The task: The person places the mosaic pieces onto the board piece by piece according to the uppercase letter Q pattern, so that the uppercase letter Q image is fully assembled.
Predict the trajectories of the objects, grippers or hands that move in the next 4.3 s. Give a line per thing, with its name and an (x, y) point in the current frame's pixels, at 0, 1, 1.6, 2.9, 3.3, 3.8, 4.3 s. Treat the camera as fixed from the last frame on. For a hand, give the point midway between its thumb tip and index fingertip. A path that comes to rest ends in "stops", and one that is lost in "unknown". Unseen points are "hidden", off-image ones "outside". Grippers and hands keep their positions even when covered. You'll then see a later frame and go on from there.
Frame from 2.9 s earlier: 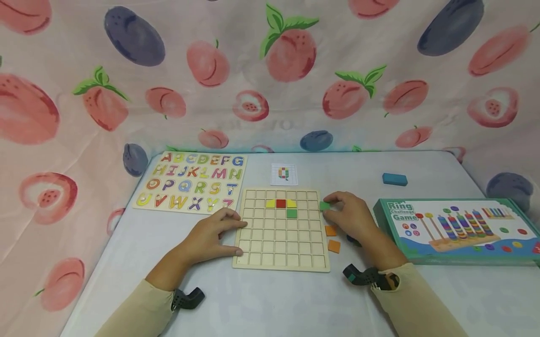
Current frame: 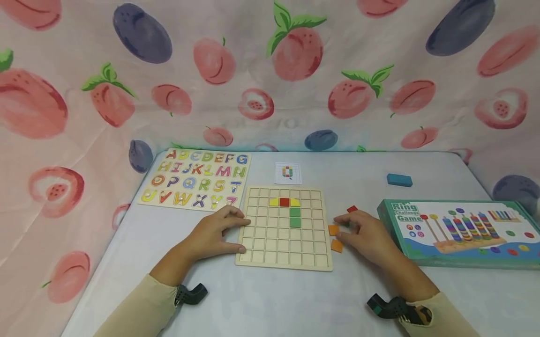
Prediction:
orange square tile: (333, 229) (335, 228) (325, 217) (274, 209) stops
right hand: (337, 227) (336, 229) (326, 218) (275, 210) (275, 211) (277, 209) (297, 218)

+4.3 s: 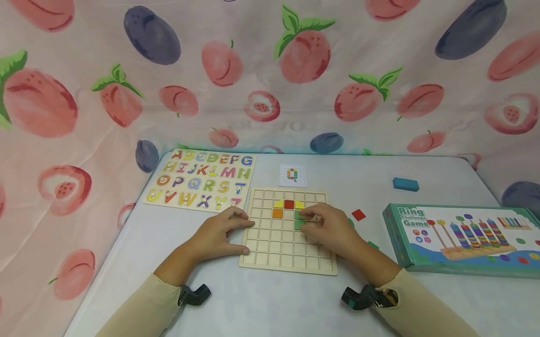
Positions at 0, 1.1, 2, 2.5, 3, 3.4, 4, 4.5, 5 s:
orange square tile: (341, 251) (341, 251) (340, 246) (320, 231) (294, 222) (277, 222) stops
right hand: (301, 221) (341, 247) (339, 247) (320, 232) (294, 222) (277, 222) (276, 224) (278, 225) (292, 228)

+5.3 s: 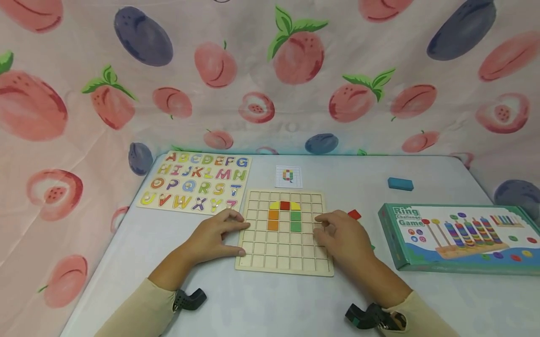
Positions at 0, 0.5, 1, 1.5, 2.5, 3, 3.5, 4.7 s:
green quarter-circle tile: (345, 225) (345, 225) (344, 226) (342, 227) (341, 228) (331, 225) (291, 230) (272, 235)
right hand: (317, 224) (349, 227) (345, 228) (342, 225) (337, 228) (329, 224) (288, 231) (277, 241)

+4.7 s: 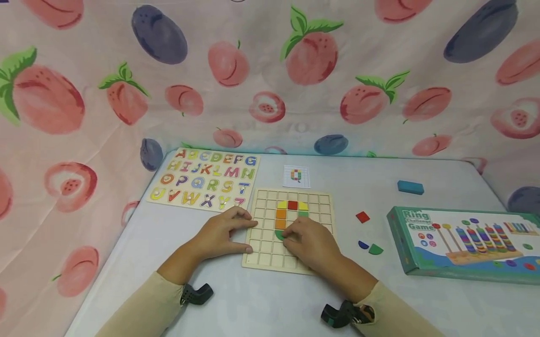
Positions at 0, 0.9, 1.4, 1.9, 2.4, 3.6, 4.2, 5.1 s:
red square tile: (363, 217) (362, 217) (359, 219) (355, 221) (330, 221) (291, 235) stops
right hand: (285, 240) (356, 214) (359, 216) (355, 222) (329, 221) (289, 236) (299, 236) (364, 244)

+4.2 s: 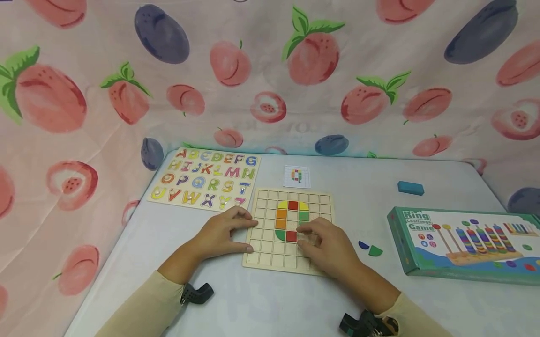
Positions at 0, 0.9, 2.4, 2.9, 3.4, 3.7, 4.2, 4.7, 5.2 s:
green quarter-circle tile: (375, 251) (375, 251) (344, 250) (310, 239) (303, 237) stops
right hand: (299, 236) (364, 244) (341, 250) (308, 241) (302, 239) (301, 239) (324, 235) (355, 239) (360, 246)

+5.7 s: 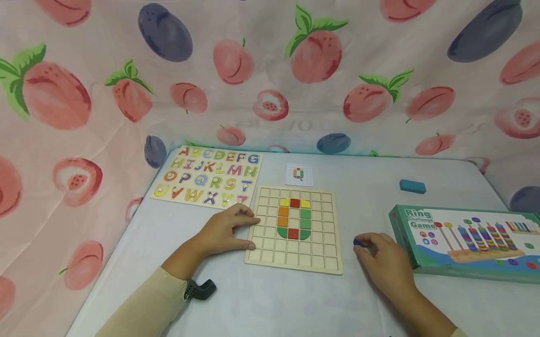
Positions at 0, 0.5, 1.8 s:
dark blue semicircle tile: (359, 243) (324, 243) (303, 245)
right hand: (356, 243) (324, 245) (302, 247)

